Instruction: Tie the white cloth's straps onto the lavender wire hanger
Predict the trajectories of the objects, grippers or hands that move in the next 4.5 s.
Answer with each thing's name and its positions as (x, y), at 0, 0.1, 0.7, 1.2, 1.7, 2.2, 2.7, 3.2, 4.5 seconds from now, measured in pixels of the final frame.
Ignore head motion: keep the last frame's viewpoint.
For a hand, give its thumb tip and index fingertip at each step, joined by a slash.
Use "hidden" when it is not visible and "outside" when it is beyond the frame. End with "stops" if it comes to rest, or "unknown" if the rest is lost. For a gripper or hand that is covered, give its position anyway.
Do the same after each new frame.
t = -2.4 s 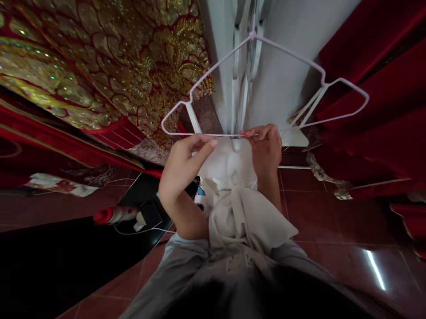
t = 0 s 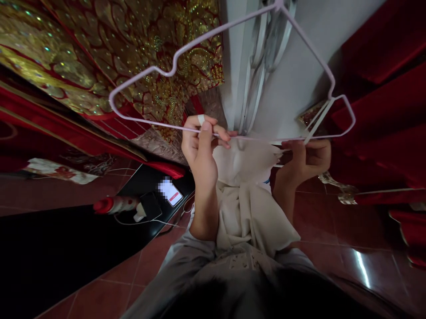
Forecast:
lavender wire hanger: (250, 87) (251, 85) (247, 88) (270, 85) (263, 84) (292, 84) (290, 83) (286, 84) (275, 89)
left hand: (205, 118)/(213, 126) (207, 117)/(212, 125) (206, 113)/(208, 124) (219, 113)/(220, 122) (214, 124)/(212, 116) (154, 128)/(160, 117) (199, 114)/(191, 108) (190, 113)/(199, 119) (188, 118)/(194, 124)
right hand: (297, 139)/(299, 150) (301, 143)/(299, 153) (323, 127)/(352, 88) (292, 125)/(302, 99) (258, 134)/(256, 120) (289, 124)/(289, 113) (287, 129)/(287, 114) (302, 131)/(297, 112) (296, 132)/(285, 128)

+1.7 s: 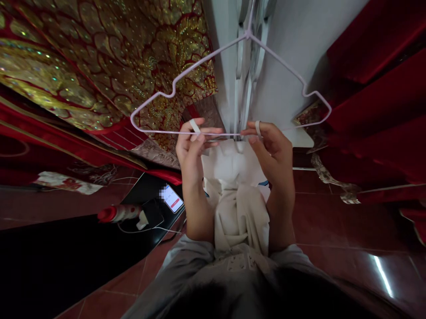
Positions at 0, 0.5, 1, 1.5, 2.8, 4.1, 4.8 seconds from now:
lavender wire hanger: (238, 96) (265, 93) (259, 95) (263, 93) (253, 99) (242, 96) (244, 99)
left hand: (204, 132)/(203, 125) (151, 138)/(155, 128) (191, 123)/(182, 119) (183, 123)/(192, 128) (182, 127)/(187, 133) (173, 126)/(183, 134) (174, 122)/(182, 131)
right hand: (247, 138)/(245, 125) (276, 128)/(276, 117) (274, 132)/(273, 118) (289, 133)/(282, 116) (281, 135)/(270, 132) (280, 133)/(280, 124) (314, 119)/(355, 80)

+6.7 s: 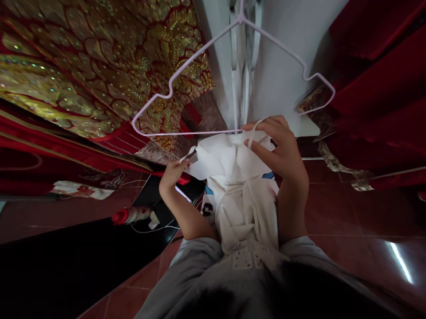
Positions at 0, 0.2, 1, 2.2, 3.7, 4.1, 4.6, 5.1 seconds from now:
lavender wire hanger: (236, 89) (237, 89) (239, 88) (242, 88) (251, 84) (250, 86) (250, 85) (244, 86)
left hand: (191, 159)/(191, 165) (170, 153)/(176, 157) (161, 136)/(167, 142) unknown
right hand: (245, 142)/(241, 133) (246, 142)/(242, 134) (248, 142)/(243, 135) (249, 140)/(247, 137) (257, 117)/(261, 94) (240, 151)/(236, 130) stops

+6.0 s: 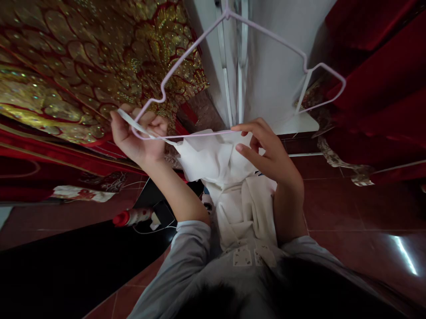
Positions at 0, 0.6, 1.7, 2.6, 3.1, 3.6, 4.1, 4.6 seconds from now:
lavender wire hanger: (236, 87) (234, 83) (226, 87) (232, 84) (238, 84) stops
left hand: (100, 96)/(121, 114) (144, 137)/(166, 154) (190, 123)/(205, 129) (197, 123)/(207, 131) (155, 137)/(167, 157) (141, 140)/(152, 147) (132, 102)/(139, 102) (143, 102)/(148, 107)
right hand: (236, 149)/(229, 132) (234, 148)/(228, 131) (291, 113)/(290, 103) (250, 141)/(254, 113) (251, 137)/(263, 104) stops

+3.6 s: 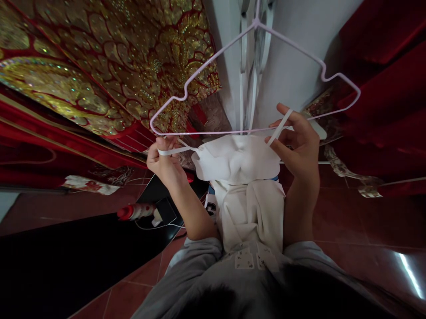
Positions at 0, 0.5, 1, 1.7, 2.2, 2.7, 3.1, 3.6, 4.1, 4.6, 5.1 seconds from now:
lavender wire hanger: (255, 89) (254, 91) (257, 91) (256, 89) (258, 89) (254, 87) (254, 87) (257, 85) (246, 85) (246, 85) (248, 88)
left hand: (156, 136)/(165, 143) (157, 99)/(161, 100) (165, 100)/(169, 105) (158, 123)/(168, 131) (163, 122)/(172, 130) (174, 127)/(182, 129) (184, 141)/(204, 137) (134, 139)/(147, 122) (200, 124)/(213, 133) (207, 123)/(218, 129) (203, 123)/(212, 130)
right hand: (262, 141)/(275, 110) (260, 142)/(273, 112) (263, 141)/(275, 111) (331, 108)/(354, 86) (308, 113)/(335, 75) (240, 150)/(239, 131) (245, 146)/(240, 132) (248, 146)/(242, 131) (281, 137)/(277, 131) (273, 135)/(278, 133) (349, 112)/(381, 84)

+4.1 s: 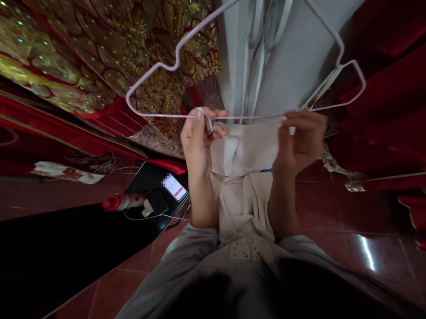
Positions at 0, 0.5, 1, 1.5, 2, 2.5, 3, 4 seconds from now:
lavender wire hanger: (256, 62) (256, 62) (256, 67) (259, 65) (269, 65) (273, 65) (270, 60) (274, 68)
left hand: (199, 107)/(213, 119) (207, 107)/(218, 115) (202, 106)/(211, 115) (206, 113)/(210, 115) (145, 119)/(135, 105) (184, 78)/(187, 78) (180, 106)/(192, 120) (172, 102)/(189, 125)
right hand: (288, 128)/(284, 121) (276, 126)/(281, 124) (355, 106)/(394, 77) (257, 132)/(260, 110) (269, 126)/(268, 109) (269, 126)/(264, 116) (317, 120)/(330, 91) (350, 76)/(366, 54)

